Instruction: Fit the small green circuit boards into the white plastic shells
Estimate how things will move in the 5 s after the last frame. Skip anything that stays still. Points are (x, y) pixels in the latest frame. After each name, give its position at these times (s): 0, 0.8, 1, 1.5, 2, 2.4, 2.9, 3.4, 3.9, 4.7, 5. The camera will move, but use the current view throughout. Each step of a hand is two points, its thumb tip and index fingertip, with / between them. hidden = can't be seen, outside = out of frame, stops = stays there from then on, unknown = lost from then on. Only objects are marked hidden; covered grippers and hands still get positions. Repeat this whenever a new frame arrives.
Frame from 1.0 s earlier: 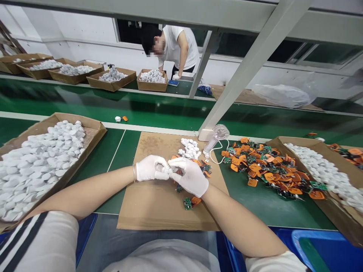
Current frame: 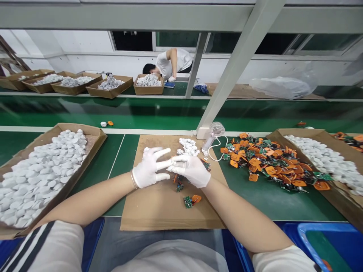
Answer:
green circuit board with orange plug: hidden hidden (174, 159) (177, 154) (172, 118) (181, 129) (181, 172) (171, 147) (175, 153) (174, 154) (176, 156)
white plastic shell: hidden hidden hidden hidden hidden hidden (199, 147) (207, 135) (196, 144) (184, 147) (184, 151)
left hand: (167, 172)/(171, 161) (170, 168)/(170, 163) (169, 167)/(168, 157) (180, 157)/(176, 154) (166, 110)/(161, 110) (177, 138)/(169, 130) (177, 176)/(193, 160) (173, 153)/(170, 125) (173, 156)/(175, 130) (176, 156)/(176, 131) (180, 158)/(183, 136)
right hand: (170, 169)/(170, 162) (168, 167)/(168, 168) (185, 151)/(188, 148) (188, 146)/(187, 143) (194, 127)/(193, 129) (193, 131)/(190, 121) (183, 173)/(186, 174) (198, 148)/(199, 121) (190, 145)/(189, 132) (183, 153)/(182, 139) (180, 158)/(176, 134)

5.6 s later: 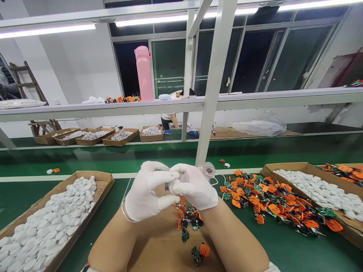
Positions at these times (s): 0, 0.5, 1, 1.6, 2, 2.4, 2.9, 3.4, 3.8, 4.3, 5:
green circuit board with orange plug: (169, 187) (168, 187) (168, 187) (169, 180) (167, 184) (174, 178) (173, 178) (176, 183) (174, 198) (170, 199) (169, 202)
white plastic shell: (174, 186) (173, 187) (173, 184) (173, 178) (169, 183) (170, 180) (166, 184) (167, 185) (167, 196) (161, 192) (161, 194)
left hand: (177, 192)/(176, 175) (175, 192)/(172, 175) (173, 189)/(170, 177) (172, 182)/(168, 166) (167, 187)/(172, 179) (167, 180)/(176, 170) (168, 181)/(170, 183) (167, 183)/(167, 177) (169, 206)/(173, 177) (173, 212)/(171, 178) (168, 209)/(167, 179)
right hand: (170, 189)/(170, 177) (168, 189)/(170, 181) (167, 192)/(166, 182) (171, 177)/(166, 170) (166, 186)/(166, 178) (167, 181)/(167, 181) (163, 189)/(160, 179) (163, 185)/(164, 178) (180, 195)/(181, 191) (171, 191)/(167, 197) (170, 193)/(175, 186)

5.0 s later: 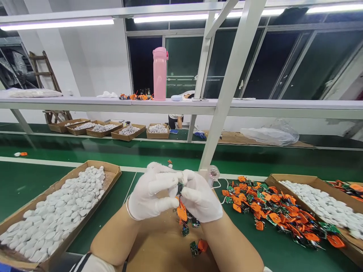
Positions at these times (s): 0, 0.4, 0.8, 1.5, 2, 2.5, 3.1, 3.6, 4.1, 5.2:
green circuit board with orange plug: (181, 197) (186, 190) (186, 187) (188, 191) (189, 190) (185, 194) (183, 205) (178, 199) (172, 198) (163, 162)
white plastic shell: (174, 190) (180, 182) (179, 180) (182, 191) (182, 192) (179, 188) (175, 195) (170, 192) (166, 180) (159, 163)
left hand: (179, 203)/(182, 178) (182, 196)/(185, 174) (176, 180)/(182, 168) (181, 197)/(176, 195) (187, 198)/(177, 197) (185, 190)/(180, 185) (188, 198)/(186, 195) (184, 201)/(183, 176) (174, 176)/(178, 170) (161, 158)/(159, 159)
right hand: (182, 190)/(185, 184) (185, 182)/(185, 179) (181, 177)/(179, 175) (172, 209)/(179, 202) (171, 206)/(183, 198) (179, 193)/(176, 190) (183, 191)/(173, 185) (184, 189)/(176, 182) (177, 178)/(169, 178) (184, 179)/(183, 176)

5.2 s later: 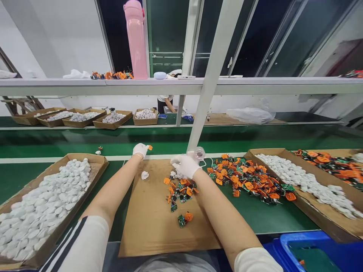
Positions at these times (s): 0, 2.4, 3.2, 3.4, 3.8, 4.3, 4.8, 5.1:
white plastic shell: (145, 175) (146, 172) (161, 179) (159, 179) (148, 168) (143, 169) stops
green circuit board with orange plug: (149, 148) (79, 161) stops
white plastic shell: (144, 150) (75, 161) stops
left hand: (149, 144)/(147, 145) (148, 173)/(148, 172) (163, 179)/(163, 176) (160, 178)/(161, 176) (150, 169)/(152, 167) (165, 176)/(167, 173) (170, 182)/(164, 180) (170, 184)/(165, 181)
right hand: (172, 162)/(171, 160) (173, 163)/(172, 161) (164, 176)/(162, 173) (162, 175)/(161, 173) (168, 168)/(170, 164) (163, 177)/(163, 172) (167, 178)/(168, 175) (166, 181)/(168, 175)

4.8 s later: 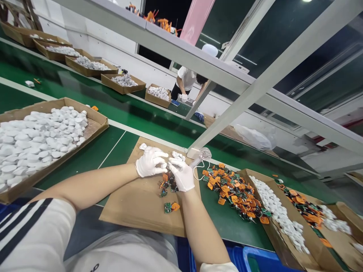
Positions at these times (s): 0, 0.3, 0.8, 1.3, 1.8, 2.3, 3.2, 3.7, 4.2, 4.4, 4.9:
green circuit board with orange plug: (167, 173) (167, 173) (167, 173) (167, 173) (163, 167) (157, 168) (158, 168) (159, 171) (159, 175) (161, 174) (157, 175)
white plastic shell: hidden hidden hidden hidden hidden (169, 169) (166, 170) (164, 172) (163, 175) (164, 174) (160, 175)
left hand: (167, 169)/(162, 165) (167, 171)/(163, 166) (165, 169)/(167, 160) (159, 170)/(168, 168) (161, 168)/(168, 165) (161, 167)/(159, 162) (160, 171)/(159, 163) (161, 173)/(162, 167) (162, 180)/(162, 171) (162, 179)/(164, 169) (164, 180)/(163, 173)
right hand: (168, 165)/(168, 162) (165, 167)/(168, 162) (172, 161)/(177, 159) (181, 157)/(182, 153) (175, 162)/(176, 157) (171, 164)/(169, 161) (166, 168)/(167, 165) (162, 171)/(165, 172) (161, 175)/(163, 170) (163, 174)/(163, 167) (160, 176)/(161, 168)

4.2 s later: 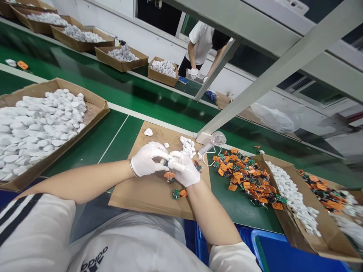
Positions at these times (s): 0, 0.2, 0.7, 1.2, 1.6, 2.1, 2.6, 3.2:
right hand: (169, 163)/(171, 158) (171, 163)/(171, 155) (167, 164)/(169, 156) (171, 165)/(166, 151) (168, 165)/(165, 153) (172, 162)/(168, 153) (172, 162)/(169, 154) (166, 164)/(164, 156)

